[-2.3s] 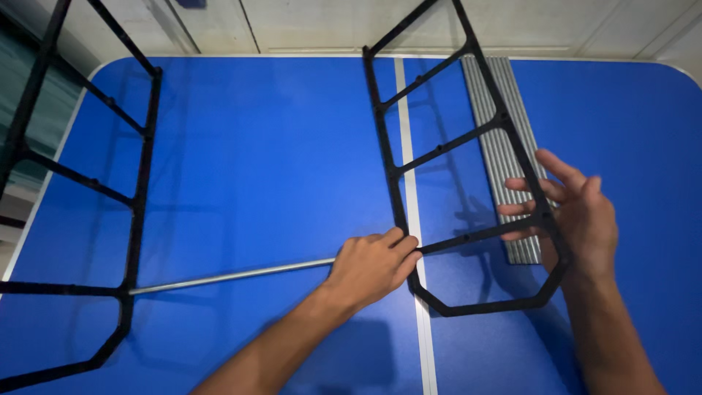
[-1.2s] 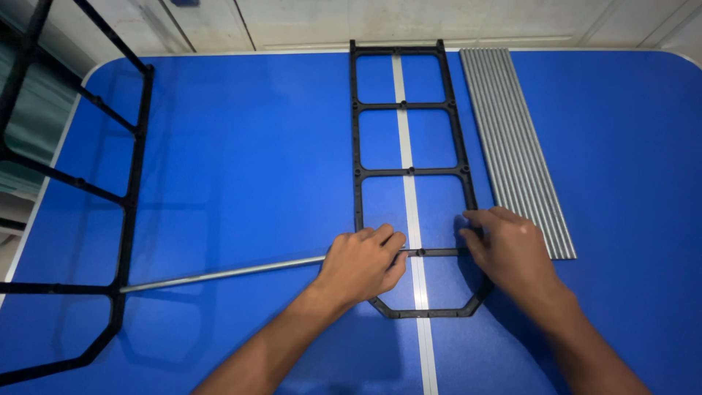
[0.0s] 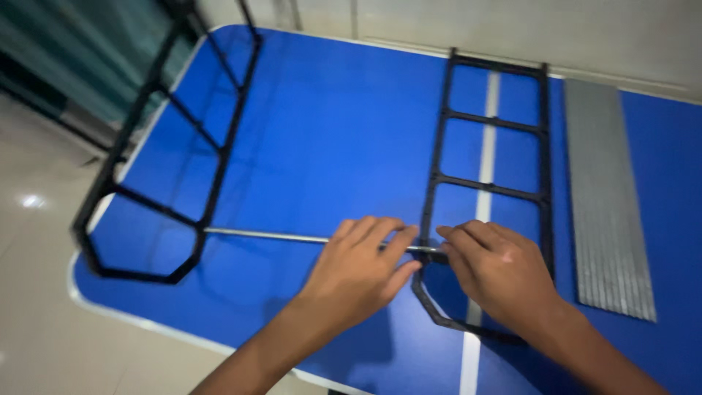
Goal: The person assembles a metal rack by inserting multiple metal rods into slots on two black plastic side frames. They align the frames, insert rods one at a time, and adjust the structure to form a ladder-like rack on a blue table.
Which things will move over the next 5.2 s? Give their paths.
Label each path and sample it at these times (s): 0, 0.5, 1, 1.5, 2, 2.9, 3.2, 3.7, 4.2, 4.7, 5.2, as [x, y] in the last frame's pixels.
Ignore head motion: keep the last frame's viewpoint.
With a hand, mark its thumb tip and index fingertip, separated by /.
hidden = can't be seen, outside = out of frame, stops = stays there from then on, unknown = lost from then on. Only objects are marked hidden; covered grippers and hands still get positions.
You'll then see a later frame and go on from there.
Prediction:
black plastic side frame: [192, 118] [192, 118] [187, 140] [275, 185] [317, 170] [320, 172] [314, 174] [306, 169] [316, 179] [313, 197] [317, 195]
silver metal rod: [326, 240] [333, 252] [357, 252] [420, 288] [459, 320] [459, 317] [466, 320] [458, 310] [467, 319] stops
left hand: [417, 267]/[413, 230] [12, 317]/[19, 318] [189, 258]/[184, 243] [266, 285]/[274, 275] [301, 284]/[304, 271] [307, 286]/[311, 270] [305, 286]/[310, 269] [299, 284]/[303, 267] [299, 289]/[289, 255] [233, 290]/[253, 246] [233, 275]/[237, 245]
right hand: [446, 248]/[442, 231] [283, 263]/[267, 236] [289, 263]/[272, 243] [370, 304]/[334, 266] [387, 314]/[377, 292] [369, 316]/[368, 293] [378, 316]/[379, 298] [393, 313]/[386, 301] [379, 302]/[385, 292] [381, 305]/[376, 299] [379, 298]/[381, 289]

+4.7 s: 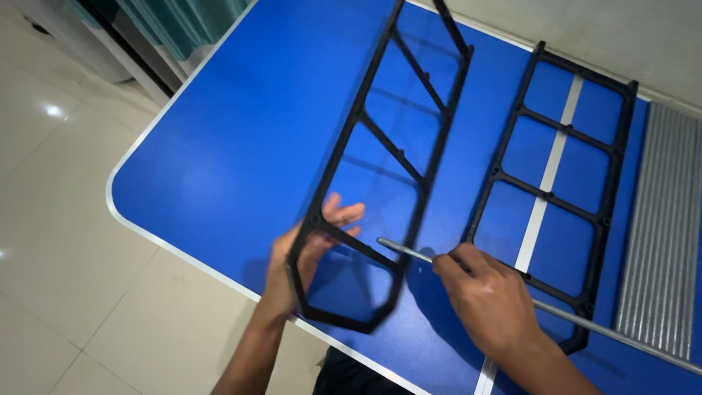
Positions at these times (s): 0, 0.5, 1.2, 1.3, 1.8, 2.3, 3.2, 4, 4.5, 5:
black plastic side frame: [397, 153] [394, 152] [406, 117] stops
silver metal rod: [537, 304] [542, 304] [553, 292] [565, 297] [673, 243] outside outside outside outside hidden
left hand: [317, 224]/[335, 187] [307, 211]/[312, 183] [396, 249]/[404, 217] [422, 258]/[438, 235] [545, 129]/[578, 117] [695, 197]/outside [659, 203]/[670, 181] [655, 203]/[668, 181] [686, 193]/[691, 171] [541, 92]/[542, 66]
right hand: [446, 275]/[441, 268] [448, 267]/[452, 260] [462, 266]/[444, 242] [465, 265]/[449, 241] [688, 292]/[700, 265] outside outside outside outside [595, 201]/[618, 164]

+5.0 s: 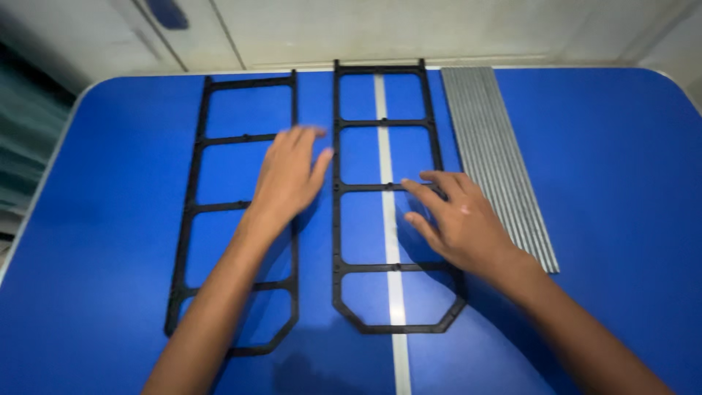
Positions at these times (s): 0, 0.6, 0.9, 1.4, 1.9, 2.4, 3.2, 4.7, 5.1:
silver metal rod: hidden hidden hidden hidden hidden hidden [475, 175] [337, 17] outside
left hand: [329, 153]/[321, 133] [304, 202]/[300, 170] [305, 202]/[299, 170] [311, 196]/[300, 168] [431, 208]/[432, 179] [443, 207]/[443, 180] [449, 209]/[447, 177] [295, 149]/[281, 119] [297, 154]/[282, 135]
right hand: [412, 219]/[409, 183] [383, 233]/[381, 197] [383, 237]/[379, 198] [384, 235]/[378, 193] [474, 192]/[477, 178] [471, 198]/[479, 191] [478, 182]/[494, 180] [327, 82]/[318, 85] [302, 92]/[313, 51]

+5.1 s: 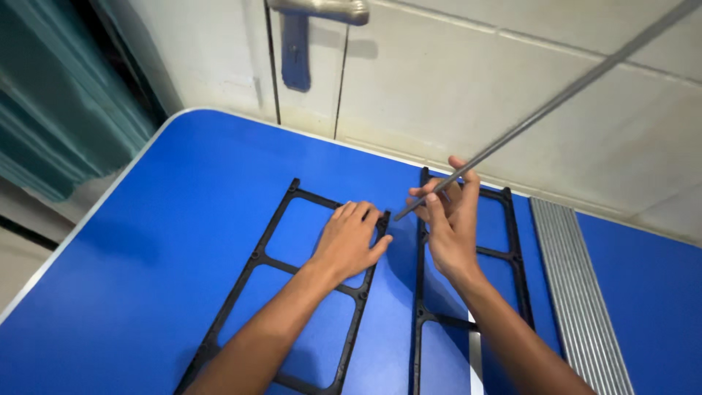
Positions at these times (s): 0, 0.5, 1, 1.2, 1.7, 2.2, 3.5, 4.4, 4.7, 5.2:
black plastic side frame: [307, 274] [309, 277] [308, 277] [310, 277] [311, 273] [302, 279] [334, 282] [353, 286] stops
black plastic side frame: [475, 326] [475, 326] [475, 326] [475, 326] [475, 326] [475, 326] [475, 326] [475, 326] [496, 315] [543, 332]
silver metal rod: [537, 116] [505, 132] [480, 113] [469, 115] [456, 115] [505, 118] [457, 271] [432, 244] [427, 237] [418, 238]
left hand: [389, 240]/[378, 215] [387, 241]/[375, 217] [381, 232]/[376, 217] [379, 234]/[376, 218] [389, 239]/[382, 217] [380, 237]/[385, 207] [460, 264]/[454, 255] [480, 263]/[480, 254] [475, 253]/[479, 244] [476, 261]/[491, 243]
right hand: [428, 192]/[451, 161] [410, 204]/[425, 173] [402, 204]/[399, 192] [397, 205]/[401, 195] [392, 201]/[400, 191] [401, 201]/[402, 195] [504, 279]/[498, 271] [540, 310]/[564, 285] [546, 304]/[563, 284] [599, 296]/[591, 263]

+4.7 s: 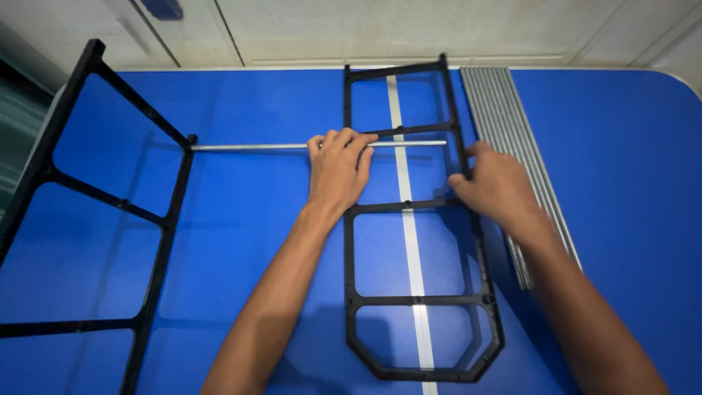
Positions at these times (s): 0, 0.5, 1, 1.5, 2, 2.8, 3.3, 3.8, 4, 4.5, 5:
black plastic side frame: [408, 205] [431, 208] [442, 214] [506, 236] [484, 288] [486, 303] [478, 304] [483, 301] [481, 292] [487, 226] [492, 213]
silver metal rod: [318, 146] [312, 150] [313, 155] [306, 148] [294, 149] [286, 149] [286, 152] [286, 150] [292, 144] [316, 96] [323, 90]
left hand: [371, 149]/[375, 139] [377, 157]/[387, 135] [375, 161]/[393, 143] [369, 155]/[383, 139] [369, 146]/[372, 139] [349, 152]/[366, 137] [352, 153]/[371, 140] [359, 147]/[372, 141] [363, 140]/[377, 136] [381, 92]/[396, 89] [391, 88]/[402, 84]
right hand: [454, 181]/[473, 157] [483, 156]/[478, 126] [436, 126]/[458, 112] [487, 133]/[515, 104] [422, 201]/[472, 138] [427, 209]/[428, 171] [418, 209]/[418, 160] [419, 209]/[410, 168] [416, 201]/[415, 168] [441, 160]/[442, 137] [446, 152]/[449, 133]

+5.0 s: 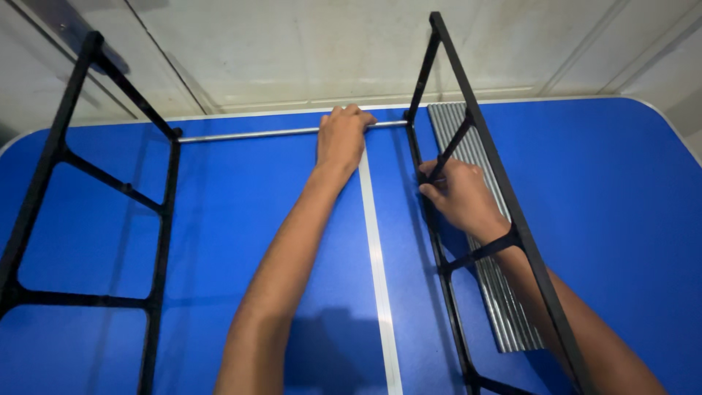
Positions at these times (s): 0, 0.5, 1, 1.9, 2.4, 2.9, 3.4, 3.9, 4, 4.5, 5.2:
black plastic side frame: [474, 256] [461, 245] stops
silver metal rod: hidden hidden [452, 232] outside [201, 148] [224, 153] [273, 166] [304, 181] [303, 186] [304, 188] [299, 194]
left hand: [362, 125]/[373, 120] [410, 176]/[412, 165] [415, 206]/[418, 193] [321, 175]/[311, 118] [127, 133]/[92, 82] [168, 129]/[141, 99] [255, 215]/[247, 197] [207, 246]/[171, 240] [202, 243]/[164, 240] [196, 247]/[162, 244] [191, 251]/[160, 249]
right hand: [423, 188]/[424, 168] [457, 222]/[464, 217] [443, 228]/[463, 228] outside [280, 193]/[268, 157] [269, 184]/[263, 154] [303, 175]/[281, 160] [297, 197]/[267, 187] [301, 202]/[272, 191] [296, 203]/[268, 193] [279, 208]/[260, 200]

